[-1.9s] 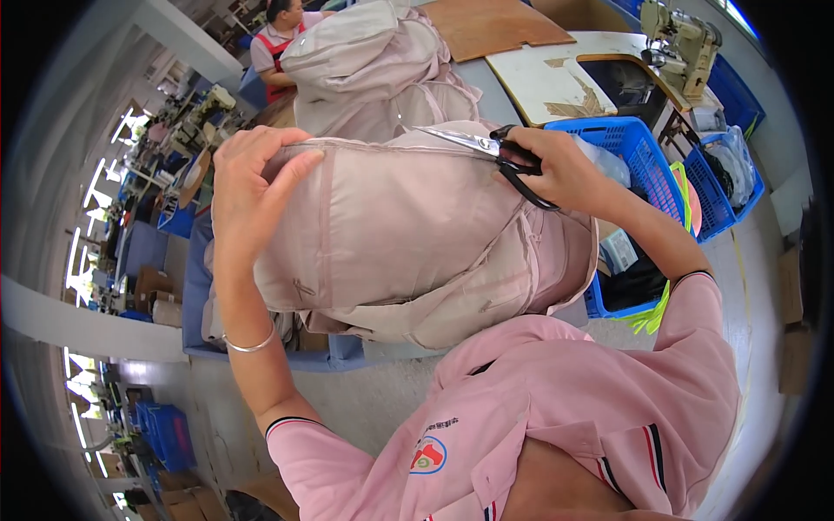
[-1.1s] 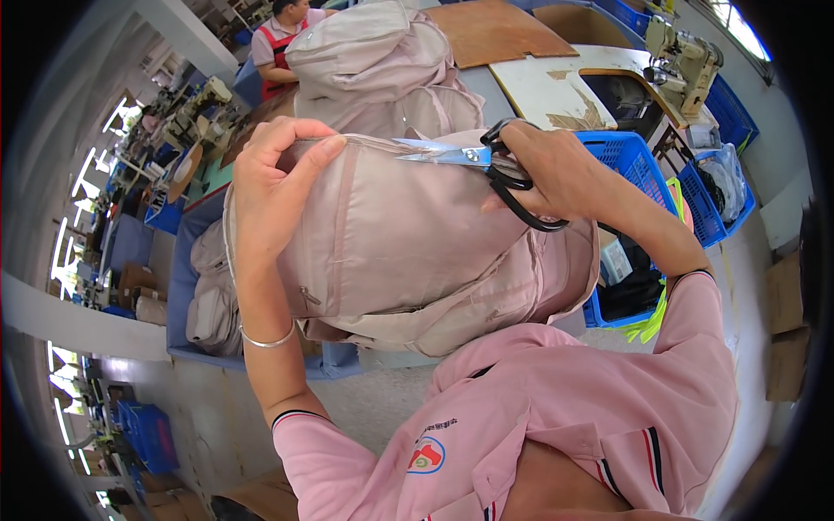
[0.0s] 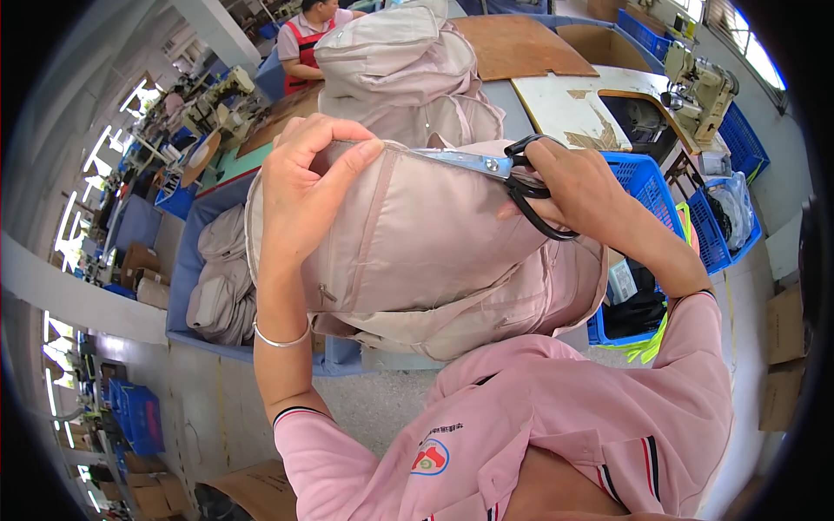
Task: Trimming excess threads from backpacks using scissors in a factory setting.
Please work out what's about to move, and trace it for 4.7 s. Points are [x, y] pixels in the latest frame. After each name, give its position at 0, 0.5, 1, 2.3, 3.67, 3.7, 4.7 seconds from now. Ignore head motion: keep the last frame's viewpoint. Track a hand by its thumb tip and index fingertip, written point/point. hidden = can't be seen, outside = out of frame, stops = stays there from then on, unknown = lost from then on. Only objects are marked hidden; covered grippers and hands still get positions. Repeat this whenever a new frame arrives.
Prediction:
black-handled scissors: [504, 169] [507, 171] [504, 185] [455, 163] [528, 108] [539, 107] [569, 289]
pale pink backpack: [414, 232] [408, 238] [410, 246] [398, 250] [464, 210] [477, 204] [498, 248]
left hand: [373, 150]/[363, 145] [367, 151]/[369, 142] [366, 178]/[363, 145] [377, 172]/[329, 82] [431, 319]/[426, 272] [437, 328]/[436, 279] [514, 148]/[503, 143]
right hand: [506, 212]/[536, 168] [506, 223]/[540, 164] [509, 235]/[540, 188] [466, 203]/[506, 158] [495, 180]/[503, 157] [505, 178]/[513, 154] [541, 324]/[569, 308]

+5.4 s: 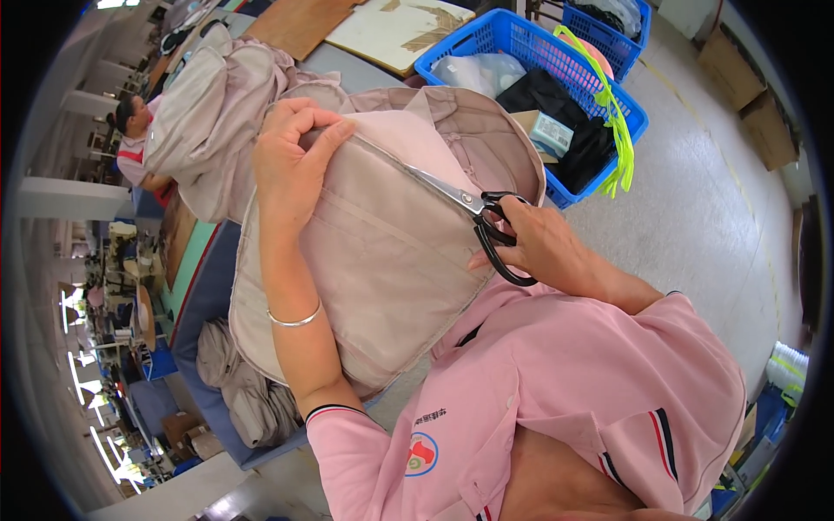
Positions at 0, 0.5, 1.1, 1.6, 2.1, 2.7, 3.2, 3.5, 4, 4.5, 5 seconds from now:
black-handled scissors: [477, 207] [466, 198] [456, 182] [479, 162] [483, 168] [490, 185] [494, 165] [502, 129] [493, 165] [514, 175] [482, 155]
pale pink backpack: [365, 254] [368, 248] [334, 230] [314, 247] [140, 79] [203, 150] stops
pale pink backpack: [347, 270] [347, 270] [347, 270] [347, 270] [347, 270] [347, 270] [347, 274] [395, 275] [398, 274] [408, 277] [190, 367]
left hand: [348, 128]/[336, 127] [356, 136]/[344, 134] [310, 171]/[287, 144] [217, 305]/[208, 284] [109, 139]/[107, 147] [238, 107]/[240, 111] [243, 233]/[246, 216] [332, 239]/[335, 193] [339, 264]/[325, 253] [335, 263]/[333, 258] [166, 490]/[154, 482]
right hand: [470, 269]/[503, 220] [460, 261]/[497, 214] [449, 229]/[481, 200] [466, 184]/[479, 181] [473, 199]/[498, 181] [477, 215]/[499, 192] [479, 196]/[492, 181] [490, 165]/[481, 157] [486, 201]/[488, 181] [504, 188]/[498, 192] [483, 167]/[471, 190]

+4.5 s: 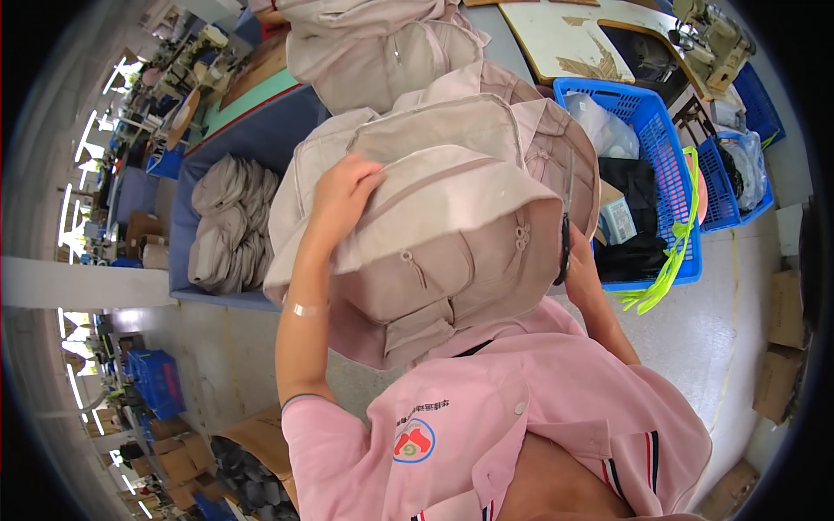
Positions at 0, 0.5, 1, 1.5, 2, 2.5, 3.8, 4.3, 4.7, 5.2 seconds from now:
black-handled scissors: [567, 224] [555, 189] [574, 212] [557, 189] [594, 185] [541, 121] [477, 121] [474, 126] [467, 128] [441, 128]
pale pink backpack: [424, 234] [195, 178] [388, 236] [367, 210] [425, 223] [423, 211] [412, 212] [412, 213] stops
left hand: [376, 179]/[377, 173] [99, 267]/[95, 254] [278, 240]/[287, 240] [260, 208]/[261, 207] [362, 155]/[360, 150] [358, 137]/[352, 135] [340, 141]/[336, 147] [340, 146]/[336, 152] [337, 150]/[333, 155] [339, 155]/[337, 157]
right hand: [551, 227]/[544, 227] [549, 198]/[525, 208] [567, 221]/[545, 226] [539, 207]/[526, 205] [530, 190]/[569, 153] [523, 159]/[545, 134] [489, 153]/[511, 105] [487, 153]/[509, 113] [483, 154]/[503, 117] [457, 160]/[479, 110]

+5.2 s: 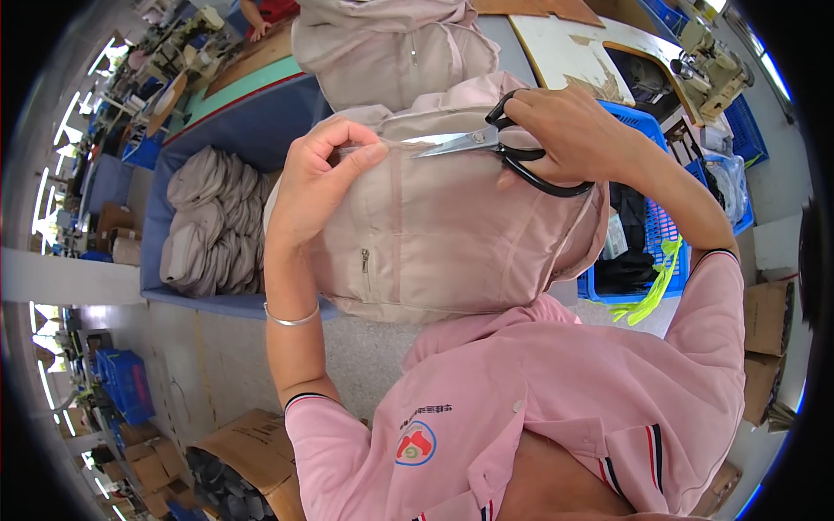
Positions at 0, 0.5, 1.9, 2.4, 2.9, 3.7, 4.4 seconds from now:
black-handled scissors: [491, 138] [488, 141] [446, 127] [433, 129] [434, 120] [417, 120] [505, 135]
pale pink backpack: [437, 228] [430, 231] [419, 223] [416, 225] [420, 217] [429, 217] [359, 242]
left hand: [381, 152]/[375, 154] [376, 154]/[372, 158] [315, 166]/[314, 162] [316, 165]/[317, 160] [365, 305]/[377, 309] [456, 299]/[462, 303] [254, 312]/[258, 308]
right hand: [506, 173]/[530, 125] [505, 171]/[531, 134] [457, 169]/[490, 123] [443, 171]/[479, 126] [444, 152]/[473, 119] [423, 152]/[455, 114] [497, 164]/[518, 171]

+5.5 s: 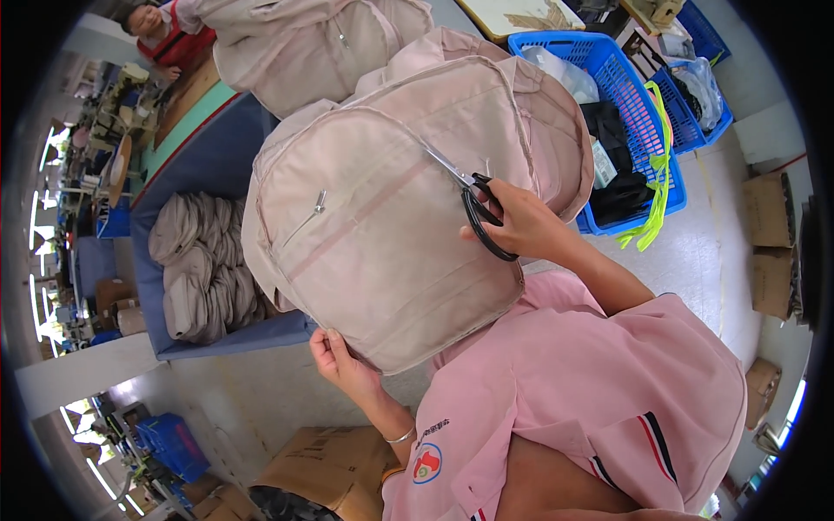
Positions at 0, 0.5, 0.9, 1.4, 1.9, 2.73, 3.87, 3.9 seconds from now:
black-handled scissors: [469, 185] [461, 176] [487, 161] [558, 145] [494, 134] [447, 149] [423, 156] [423, 156]
pale pink backpack: [384, 234] [385, 237] [364, 248] [375, 297] [429, 251] [377, 211] [327, 270] [325, 270]
left hand: [329, 332]/[329, 326] [332, 330]/[332, 325] [299, 341]/[301, 334] [211, 256]/[215, 251] [314, 165]/[312, 168] [315, 175]/[314, 178] [303, 190]/[294, 170] [293, 193]/[282, 172]
right hand: [465, 233]/[491, 205] [467, 213]/[482, 202] [488, 195]/[488, 187] [531, 174]/[539, 155] [510, 173]/[509, 119] [475, 173]/[471, 132] [446, 186]/[456, 146] [447, 189]/[458, 146]

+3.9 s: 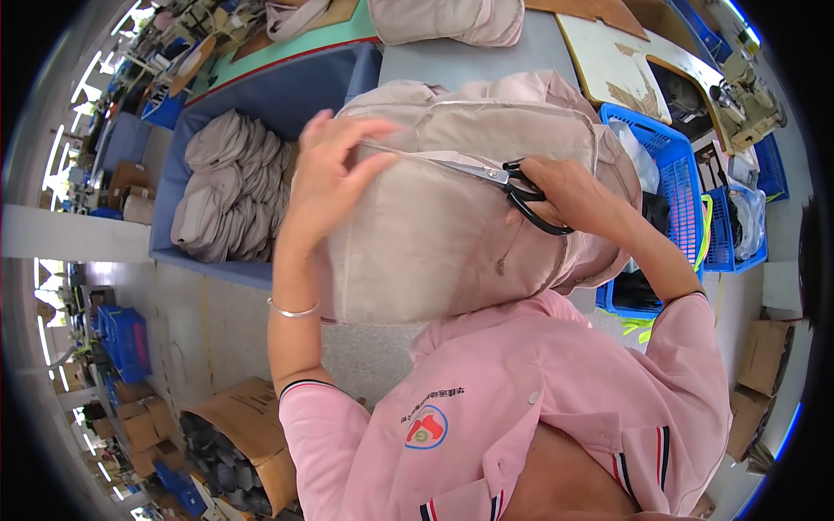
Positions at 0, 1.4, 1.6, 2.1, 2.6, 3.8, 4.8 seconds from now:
black-handled scissors: [503, 177] [618, 184] [620, 216] [616, 242] [587, 207] [536, 177] [538, 145]
pale pink backpack: [430, 234] [380, 46] outside [472, 42] stops
pale pink backpack: [502, 130] [502, 130] [502, 130] [502, 130] [488, 190] [428, 242] [450, 241]
left hand: [380, 156]/[378, 133] [225, 79]/[228, 69] outside [451, 101]/[444, 74] [437, 102]/[436, 90] [384, 192]/[374, 158] [454, 185]/[469, 170]
right hand: [512, 215]/[536, 182] [594, 193]/[600, 194] [597, 227]/[604, 227] [592, 240]/[600, 246] [566, 218]/[585, 222] [511, 214]/[522, 187] [521, 187]/[528, 177]

